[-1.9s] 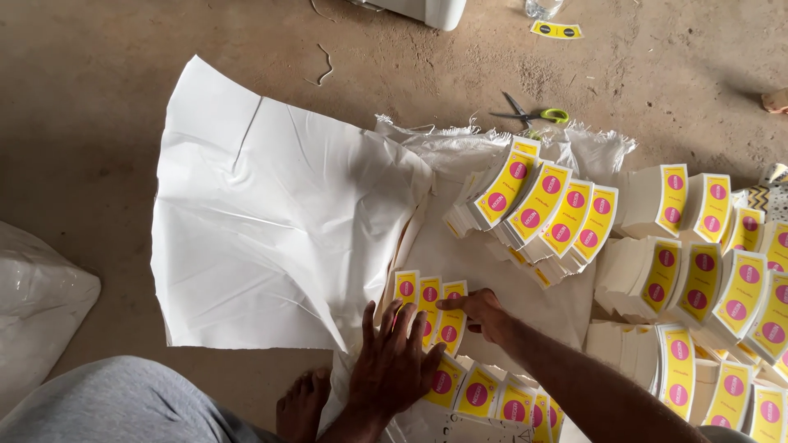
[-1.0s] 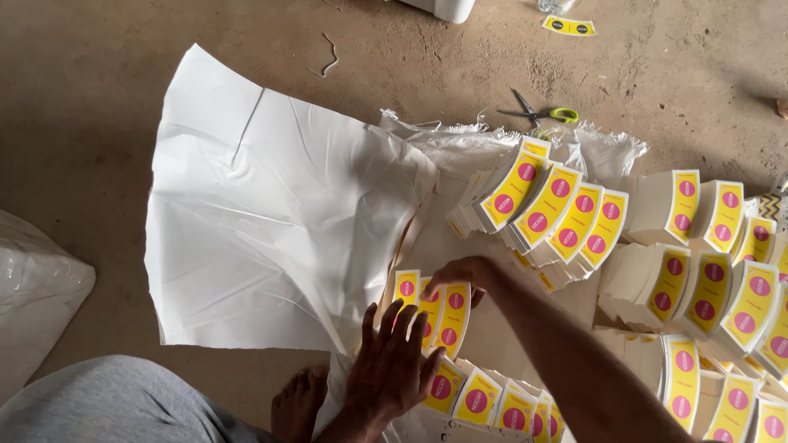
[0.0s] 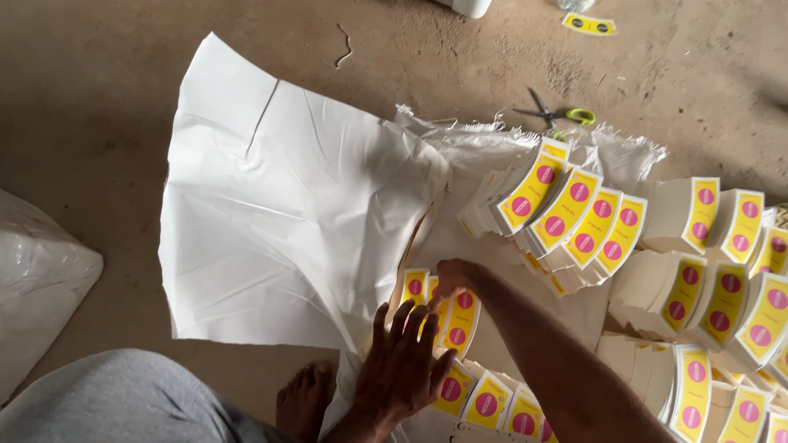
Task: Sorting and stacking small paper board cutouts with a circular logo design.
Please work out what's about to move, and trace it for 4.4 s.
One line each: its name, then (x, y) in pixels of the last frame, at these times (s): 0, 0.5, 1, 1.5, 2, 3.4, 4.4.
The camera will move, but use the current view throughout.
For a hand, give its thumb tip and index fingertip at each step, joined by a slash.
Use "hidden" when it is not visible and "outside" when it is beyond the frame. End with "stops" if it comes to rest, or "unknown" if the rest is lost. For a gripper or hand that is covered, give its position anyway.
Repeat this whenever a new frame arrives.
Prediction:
bundle of yellow cutouts with pink logos: (441, 311) (435, 323) (447, 300) (491, 297) (531, 313) (628, 395) (570, 431)
left hand: (452, 354)/(432, 315) (451, 353)/(430, 315) (453, 350)/(428, 321) (449, 349)/(424, 324) (474, 362)/(447, 304) (626, 433)/(618, 371) (577, 403)/(549, 370)
right hand: (425, 320)/(444, 293) (427, 307)/(438, 296) (429, 299)/(440, 283) (475, 293)/(490, 267) (516, 343)/(551, 317) (618, 406)/(609, 381) (561, 436)/(594, 426)

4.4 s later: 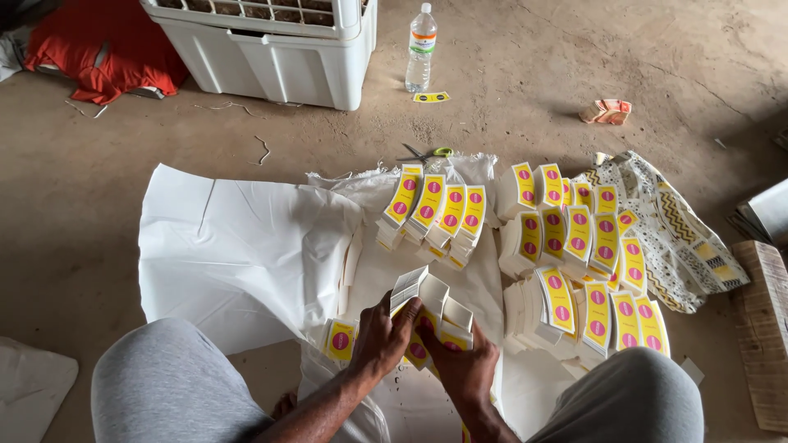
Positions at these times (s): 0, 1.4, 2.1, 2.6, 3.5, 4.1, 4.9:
bundle of yellow cutouts with pink logos: (431, 322) (486, 203) (501, 173) (475, 226) (440, 240) (396, 217) (408, 276)
left hand: (418, 300)/(410, 298) (380, 277)/(382, 277) (454, 251)/(449, 251) (415, 280)/(401, 292) (377, 249)/(396, 259) (392, 238)/(432, 246) (422, 357)/(397, 331)
right hand: (423, 327)/(443, 312) (519, 239)/(519, 232) (486, 249)/(482, 249) (428, 292)/(431, 287) (459, 252)/(454, 257) (426, 267)/(426, 261) (424, 305)/(427, 304)

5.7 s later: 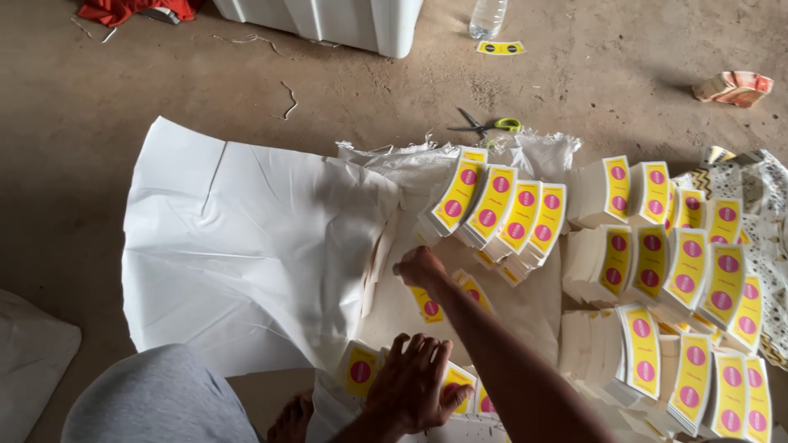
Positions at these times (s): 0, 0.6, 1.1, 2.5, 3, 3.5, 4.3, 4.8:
thin stack of yellow cutouts: (425, 299) (375, 260) (417, 277) (407, 281) (424, 303) (429, 328) hidden hidden
left hand: (467, 392)/(442, 348) (450, 397)/(443, 361) (466, 396)/(442, 350) (471, 391)/(443, 341) stops
right hand: (401, 273)/(406, 278) (381, 247)/(392, 247) (432, 273)/(436, 261) (414, 258)/(413, 262) (435, 290)/(445, 281) (404, 313)/(416, 251) (417, 295)/(420, 248) (422, 289)/(419, 261)

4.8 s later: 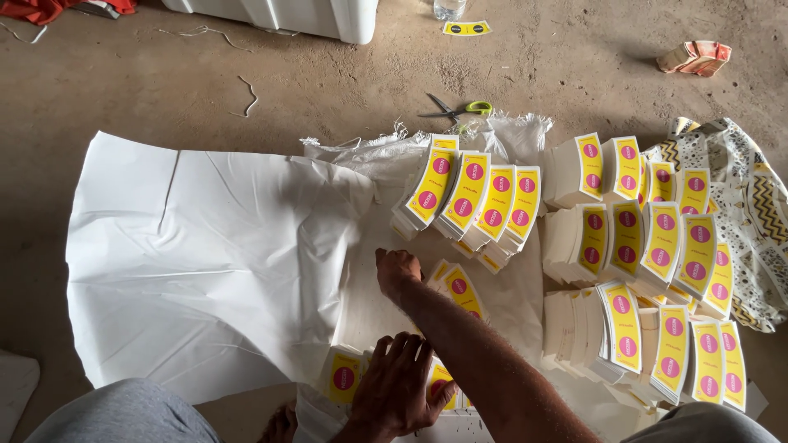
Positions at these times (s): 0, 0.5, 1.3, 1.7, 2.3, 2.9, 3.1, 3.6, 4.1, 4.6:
left hand: (451, 386)/(429, 343) (449, 390)/(432, 346) (458, 392)/(434, 344) (455, 391)/(433, 345) (471, 402)/(466, 361) (441, 339)/(422, 313) (454, 376)/(436, 338) outside/(456, 428) (409, 436)/(427, 422) (434, 368)/(426, 331)
right hand: (392, 282)/(386, 254) (391, 272)/(387, 257) (763, 408)/(746, 382) (486, 427)/(519, 393) (498, 438)/(529, 424) outside/(537, 437) outside outside outside/(423, 442) outside/(428, 441)

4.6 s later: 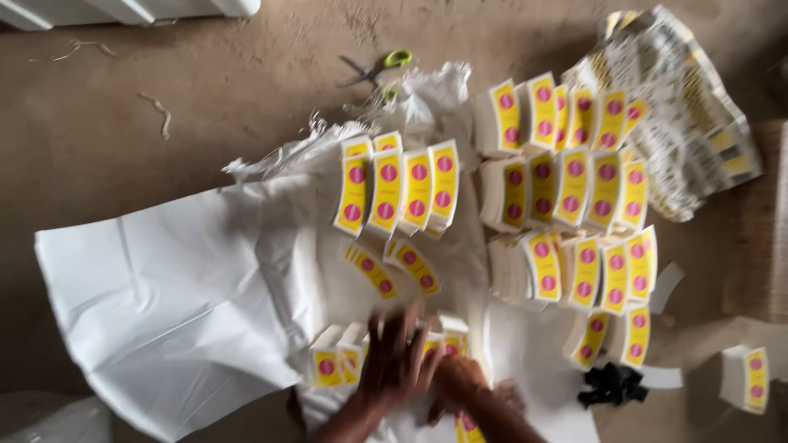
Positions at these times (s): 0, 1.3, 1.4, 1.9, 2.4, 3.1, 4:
long wooden block: (762, 224) (762, 224) (762, 224) (734, 203) (782, 240) (672, 325) (672, 325)
left hand: (434, 353)/(421, 325) outside outside (631, 25)/(630, 19) (595, 60)/(590, 57) (636, 85)/(619, 81) (608, 287)/(605, 295)
right hand: (433, 415)/(441, 396) outside outside (741, 137)/(760, 98) outside (672, 90)/(672, 75) (638, 113)/(635, 104)

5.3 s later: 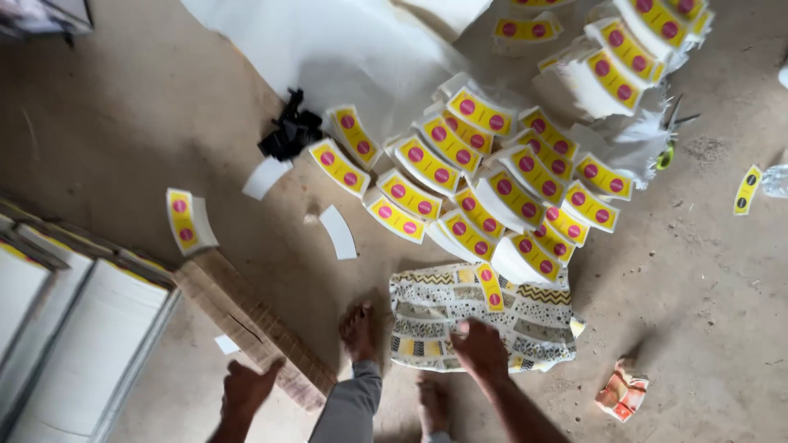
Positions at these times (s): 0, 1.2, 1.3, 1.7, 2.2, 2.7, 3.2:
single curved cutout with white back: (339, 231) (339, 231) (339, 231) (339, 231) (335, 226) (313, 218) (318, 204)
left hand: (283, 355)/(229, 362) (311, 368)/(275, 354) (314, 360)/(281, 346) (328, 272)/(302, 260) (361, 256)/(332, 227) (319, 236)/(304, 223) (307, 202)/(303, 202)
right hand: (453, 330)/(462, 324) (423, 313)/(420, 294) (423, 309)/(420, 291) (427, 296)/(423, 281) (427, 295)/(424, 281) (426, 293)/(424, 279) (428, 283)/(425, 275)

